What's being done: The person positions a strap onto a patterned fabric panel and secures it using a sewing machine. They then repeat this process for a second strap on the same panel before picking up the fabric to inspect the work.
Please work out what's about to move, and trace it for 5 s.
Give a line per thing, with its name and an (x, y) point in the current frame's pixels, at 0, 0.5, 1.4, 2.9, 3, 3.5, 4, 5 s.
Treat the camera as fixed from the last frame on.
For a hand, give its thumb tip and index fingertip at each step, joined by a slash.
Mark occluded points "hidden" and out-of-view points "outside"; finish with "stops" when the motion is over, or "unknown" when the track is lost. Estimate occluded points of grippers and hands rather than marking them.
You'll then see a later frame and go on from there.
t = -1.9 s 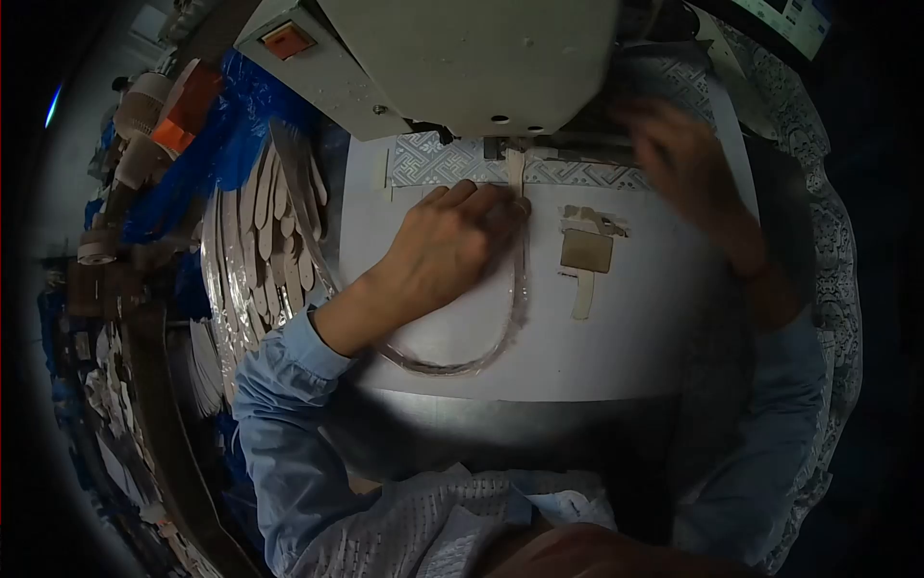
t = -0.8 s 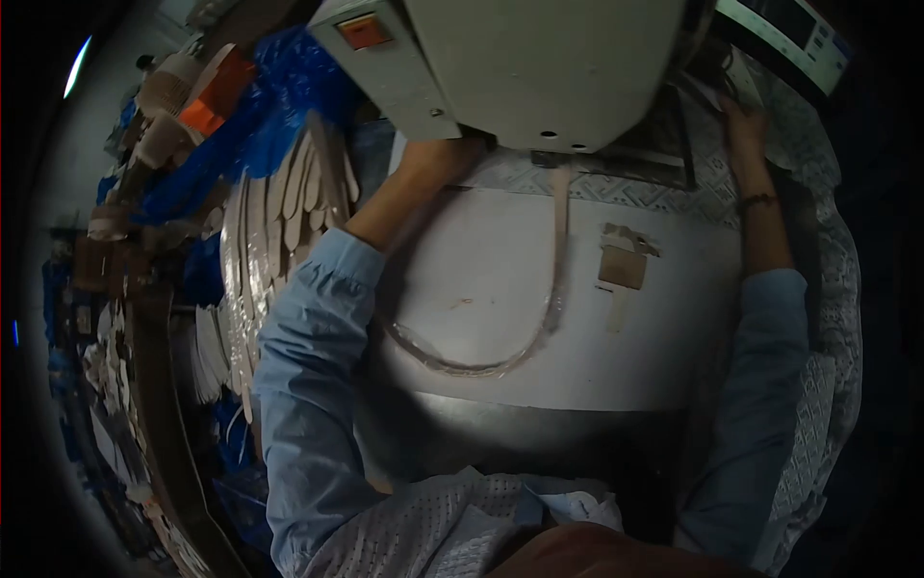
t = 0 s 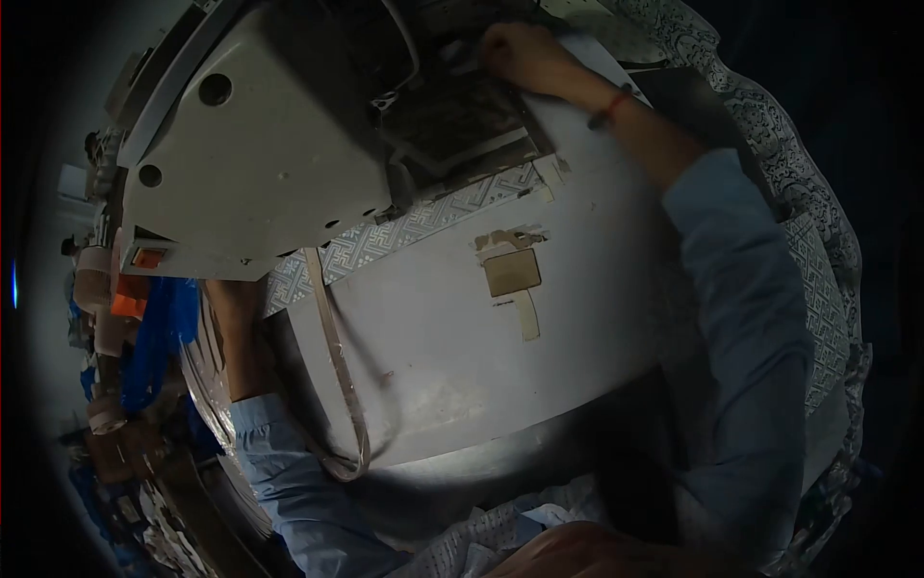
silver patterned fabric panel: (390, 234) (382, 237) (381, 243) (353, 246) stops
beige plastic-wrapped strap: (344, 474) (344, 474) (344, 474) (344, 474) (344, 474) (449, 539) (498, 545) (431, 520)
left hand: (254, 251)/(234, 236) (251, 254)/(237, 239) (246, 258)/(233, 243) (259, 302)/(229, 253) (295, 360)/(267, 298) (426, 412)/(450, 374) (460, 375)/(505, 320) (508, 355)/(544, 341)
right hand: (471, 52)/(482, 48) (555, 227)/(535, 190) (549, 235)/(530, 199) (561, 233)/(538, 194) (563, 236)/(540, 197) (505, 526)/(504, 512) (551, 437)/(503, 438) (566, 137)/(532, 143)

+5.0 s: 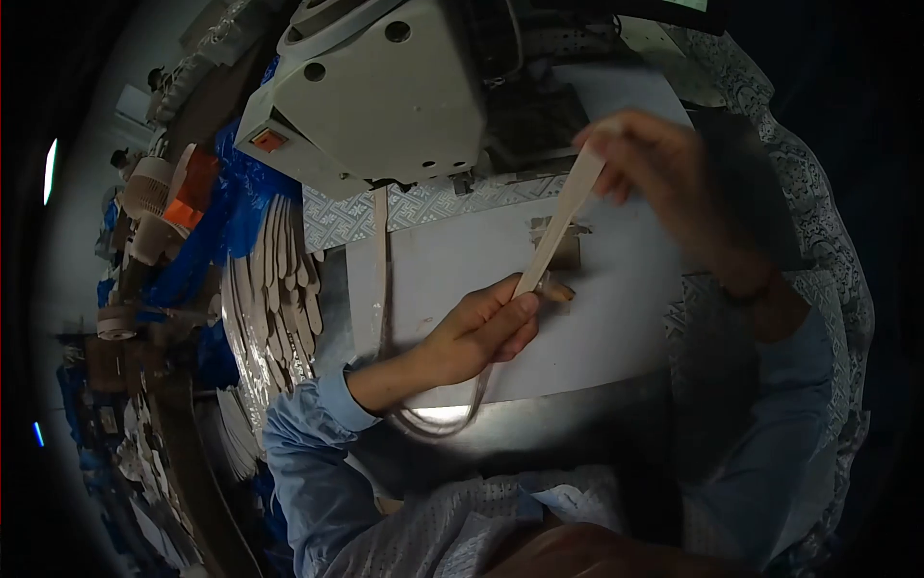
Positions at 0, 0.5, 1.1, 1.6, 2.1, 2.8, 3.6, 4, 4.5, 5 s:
beige plastic-wrapped strap: (433, 428) (459, 428) (450, 425) (454, 417) (452, 417) (455, 418) (456, 411) (465, 436) (454, 438) (453, 421)
left hand: (535, 299)/(566, 301) (491, 258)/(518, 235) (478, 234)/(490, 220) (482, 222)/(491, 213) (478, 235)/(494, 213) (478, 236)/(492, 210) (469, 236)/(486, 209) (479, 248)/(491, 230) (466, 261)/(474, 240) (442, 282)/(451, 236)
right hand: (607, 131)/(583, 135) (497, 166)/(493, 160) (527, 174)/(486, 171) (520, 166)/(492, 167) (509, 157)/(487, 156) (527, 191)/(495, 192) (530, 191)/(491, 191) (536, 210)/(500, 210) (524, 243)/(496, 235) (529, 267)/(500, 253)

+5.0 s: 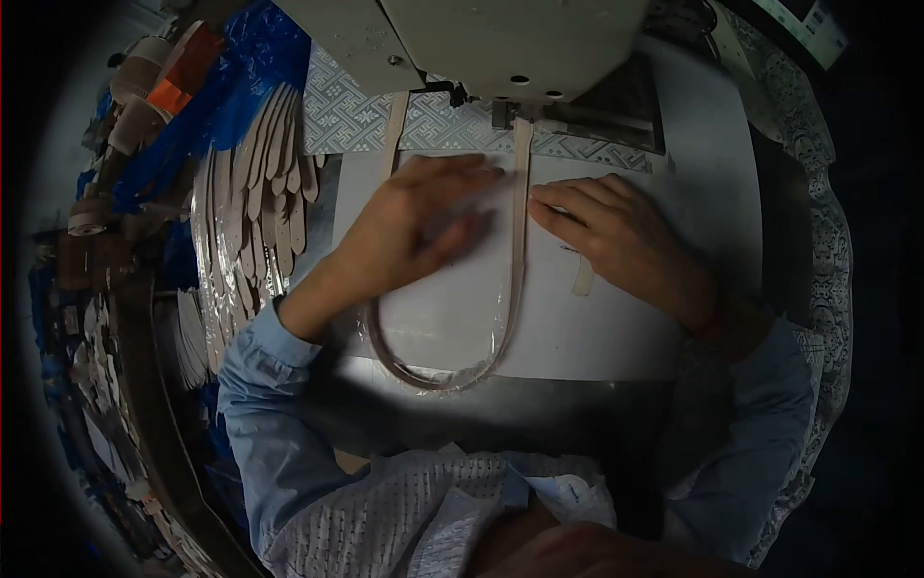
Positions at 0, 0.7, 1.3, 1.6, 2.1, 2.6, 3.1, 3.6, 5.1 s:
silver patterned fabric panel: (455, 127) (455, 127) (307, 132) (171, 366) (265, 407) hidden hidden hidden hidden
beige plastic-wrapped strap: (433, 383) (433, 383) (334, 422) (331, 481) (346, 344) hidden hidden hidden hidden
silver patterned fabric panel: hidden (743, 402) (743, 402) (743, 402) (743, 402) (743, 402) (715, 434) (714, 431) hidden
left hand: (468, 224)/(494, 173) (340, 111)/(333, 89) (276, 169)/(268, 129) (174, 428)/(156, 416) (302, 414)/(292, 410) (102, 377)/(78, 385) (598, 419)/(637, 421) (599, 392)/(643, 388) outside/(807, 404)
right hand: (568, 234)/(539, 208) (571, 274)/(561, 233) (577, 288)/(560, 259) (599, 253)/(584, 226) (705, 334)/(702, 260) (714, 332)/(720, 274) (711, 356)/(738, 321) (740, 359)/(746, 360) unknown

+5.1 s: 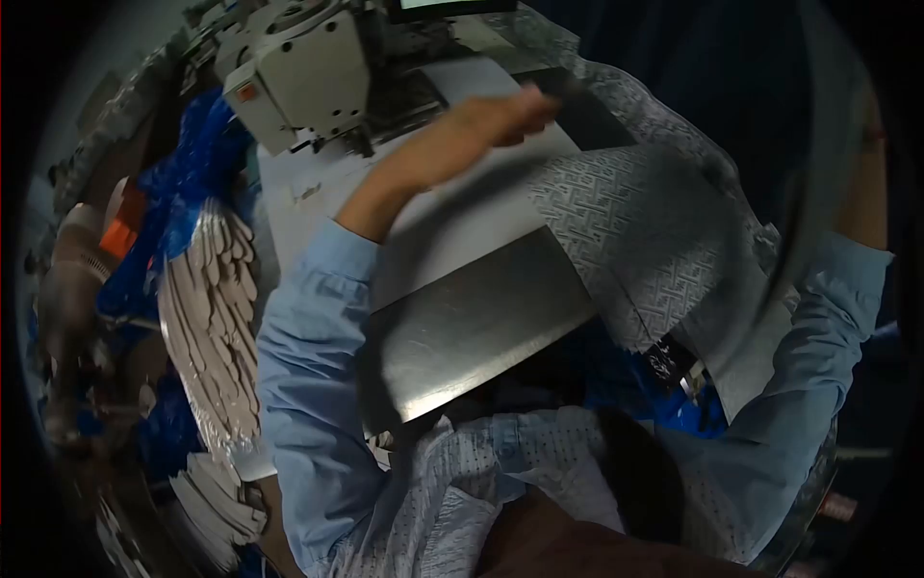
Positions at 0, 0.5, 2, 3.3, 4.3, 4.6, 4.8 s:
silver patterned fabric panel: (801, 217) (391, 173) (393, 155) (396, 153) (389, 157) (389, 162) (388, 166)
left hand: (535, 108)/(545, 109) (251, 166)/(261, 137) (299, 165)/(304, 143) (316, 191)/(314, 185) (308, 181)/(297, 169) (363, 212)/(319, 186) (364, 212)/(320, 186)

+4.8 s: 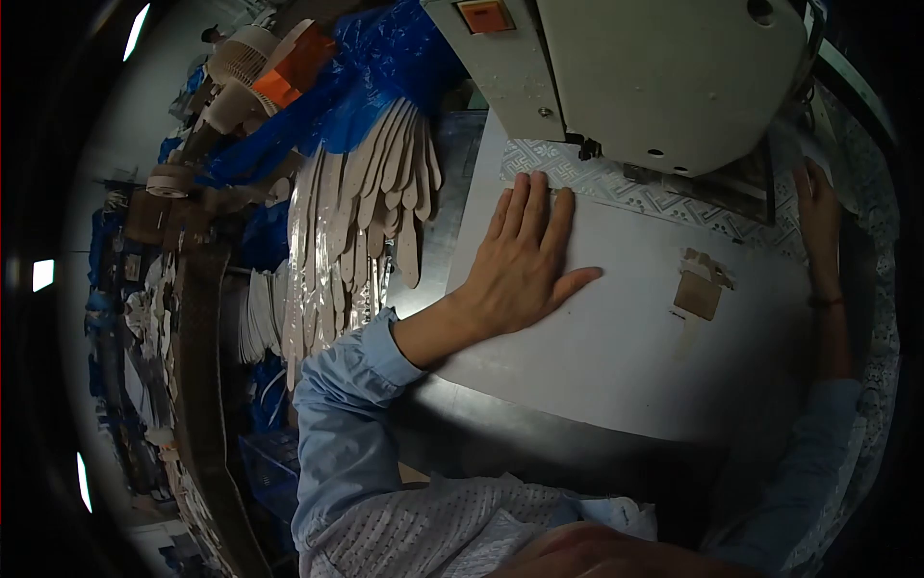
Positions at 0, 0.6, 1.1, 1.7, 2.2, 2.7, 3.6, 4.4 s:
silver patterned fabric panel: (657, 202) (662, 196) (674, 202) (669, 203) (666, 202) (667, 204) (666, 203) (699, 215)
left hand: (594, 277)/(562, 193) (501, 122)/(502, 110) (545, 150)/(539, 132) (596, 297)/(574, 210) (598, 299)/(576, 210) (597, 298)/(581, 211) (597, 298)/(585, 215) (594, 301)/(591, 216)
right hand: (797, 169)/(806, 159) (799, 168)/(806, 161) (814, 173)/(823, 168) (813, 186)/(821, 178) (816, 185)/(822, 175) (816, 185)/(822, 177) (814, 184)/(823, 175) (808, 227)/(821, 189)

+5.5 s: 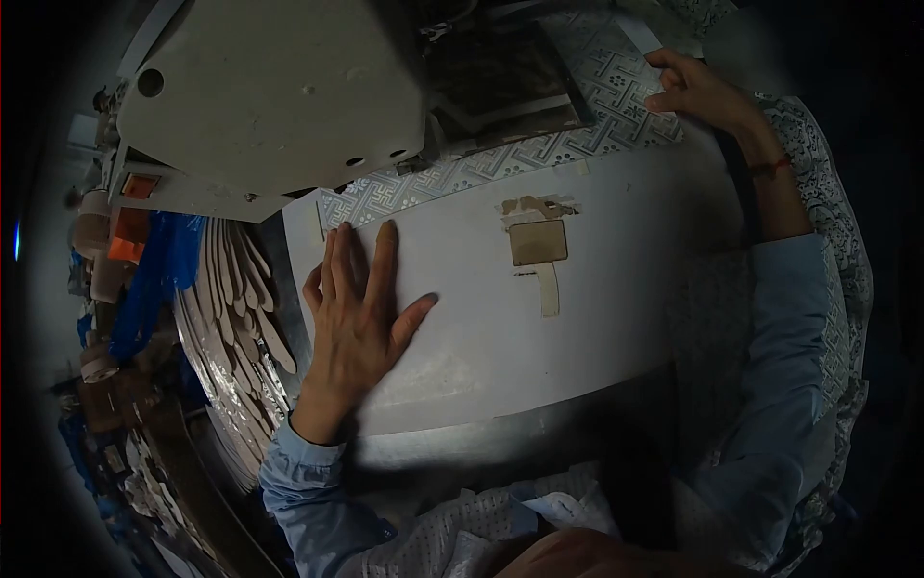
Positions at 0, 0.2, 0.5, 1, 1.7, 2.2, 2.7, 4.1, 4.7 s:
silver patterned fabric panel: (505, 160) (507, 159) (502, 162) (484, 159) stops
beige plastic-wrapped strap: hidden hidden hidden hidden (230, 372) (214, 395) (249, 371) (392, 403) (340, 375)
right hand: (645, 102)/(641, 61) (646, 103)/(644, 63) (650, 106)/(655, 74) (658, 105)/(661, 76) (458, 442)/(407, 398) (447, 442)/(393, 408) (578, 440)/(553, 413) (502, 298)/(497, 276) (612, 66)/(596, 83)

